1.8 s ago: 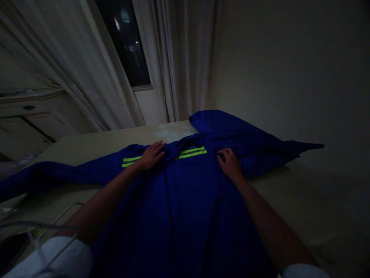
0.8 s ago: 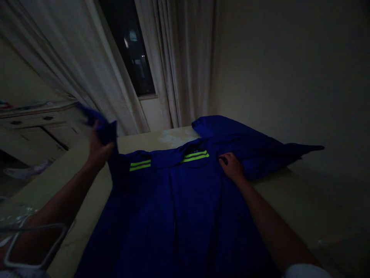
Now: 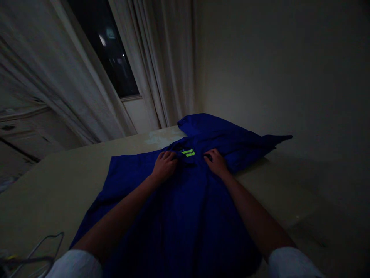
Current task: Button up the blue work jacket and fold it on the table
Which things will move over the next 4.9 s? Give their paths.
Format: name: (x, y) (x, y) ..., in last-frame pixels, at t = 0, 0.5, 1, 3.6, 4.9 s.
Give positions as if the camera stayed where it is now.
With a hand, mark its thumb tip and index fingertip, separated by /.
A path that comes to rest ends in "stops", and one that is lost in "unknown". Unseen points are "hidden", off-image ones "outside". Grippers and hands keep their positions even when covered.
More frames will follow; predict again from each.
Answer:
blue work jacket with neon stripes: (171, 208) (175, 208) (172, 207) (143, 200) (167, 257)
left hand: (177, 161)/(179, 161) (185, 152)/(184, 148) (184, 165)/(181, 155) outside/(33, 213) (97, 245)/(105, 238)
right hand: (205, 156)/(204, 154) (207, 153)/(206, 150) (243, 141)/(246, 138) (235, 145)/(226, 150) (215, 191)/(216, 184)

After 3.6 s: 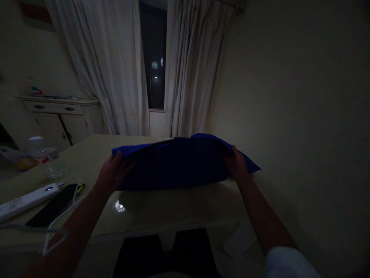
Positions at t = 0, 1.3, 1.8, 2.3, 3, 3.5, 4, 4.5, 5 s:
blue work jacket with neon stripes: (176, 164) (176, 209) (240, 155) (224, 152) (222, 153) (221, 153) (197, 167) (171, 172) (147, 150)
folded blue work trousers: (246, 161) (246, 161) (246, 161) (246, 161) hidden hidden hidden hidden (146, 144)
left hand: (120, 156)/(124, 154) (142, 184)/(140, 188) (207, 183)/(206, 183) (184, 178)/(185, 173) (185, 178)/(187, 176) (186, 181)/(188, 178) (197, 200)/(204, 199) (197, 189)/(198, 174) (133, 164)/(144, 158)
right hand: (230, 150)/(224, 153) (212, 182)/(213, 180) (242, 113)/(247, 113) (203, 147)/(208, 145) unknown

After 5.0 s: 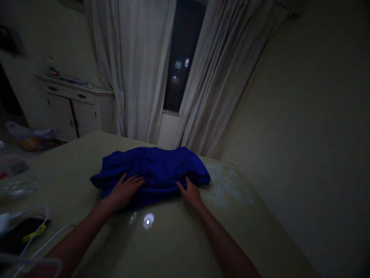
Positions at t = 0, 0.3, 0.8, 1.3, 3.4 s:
blue work jacket with neon stripes: (151, 171) (132, 153) (126, 152) (183, 245) (196, 256)
folded blue work trousers: (151, 189) (129, 170) (126, 152) stops
left hand: (129, 191)/(145, 183) (129, 172)/(134, 160) (155, 156)/(152, 160) (155, 198)/(149, 184) unknown
right hand: (177, 182)/(185, 175) (153, 182)/(157, 169) (242, 243)/(238, 236) (241, 236)/(239, 216) (220, 206)/(218, 197)

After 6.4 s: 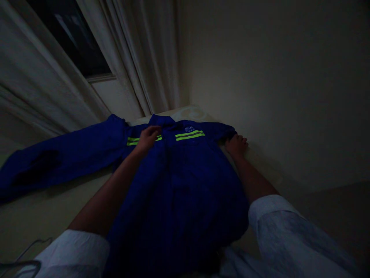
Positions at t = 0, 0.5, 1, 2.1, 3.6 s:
blue work jacket with neon stripes: (176, 193) (172, 197) (172, 197) (173, 191) (172, 203)
left hand: (160, 133)/(160, 129) (159, 273)/(163, 236) outside/(168, 246) (161, 154)/(162, 145) outside/(182, 256)
right hand: (228, 139)/(233, 138) (205, 160)/(202, 154) (189, 239)/(197, 230) (166, 146)/(165, 146) outside/(198, 262)

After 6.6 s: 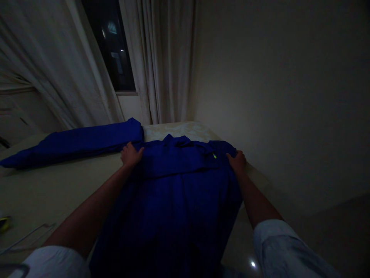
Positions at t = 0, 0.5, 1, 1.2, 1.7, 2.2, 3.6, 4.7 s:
blue work jacket with neon stripes: (176, 202) (175, 201) (162, 200) (163, 200) (161, 203) (158, 203) (158, 203) (162, 202)
left hand: (145, 148)/(137, 144) (146, 148)/(142, 149) (118, 154)/(110, 154) (117, 158)/(112, 157) (107, 160)/(109, 157) unknown
right hand: (227, 153)/(235, 152) (229, 154)/(233, 149) (223, 152)/(225, 148) (223, 152)/(225, 150) (202, 141)/(199, 139) (172, 170)/(168, 167) (190, 153)/(197, 146) (159, 146)/(160, 145)

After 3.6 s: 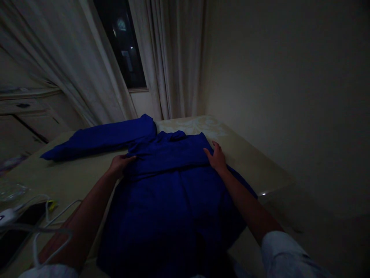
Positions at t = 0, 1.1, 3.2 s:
right hand: (204, 148)/(211, 141) (172, 142)/(173, 140) (247, 208)/(247, 201)

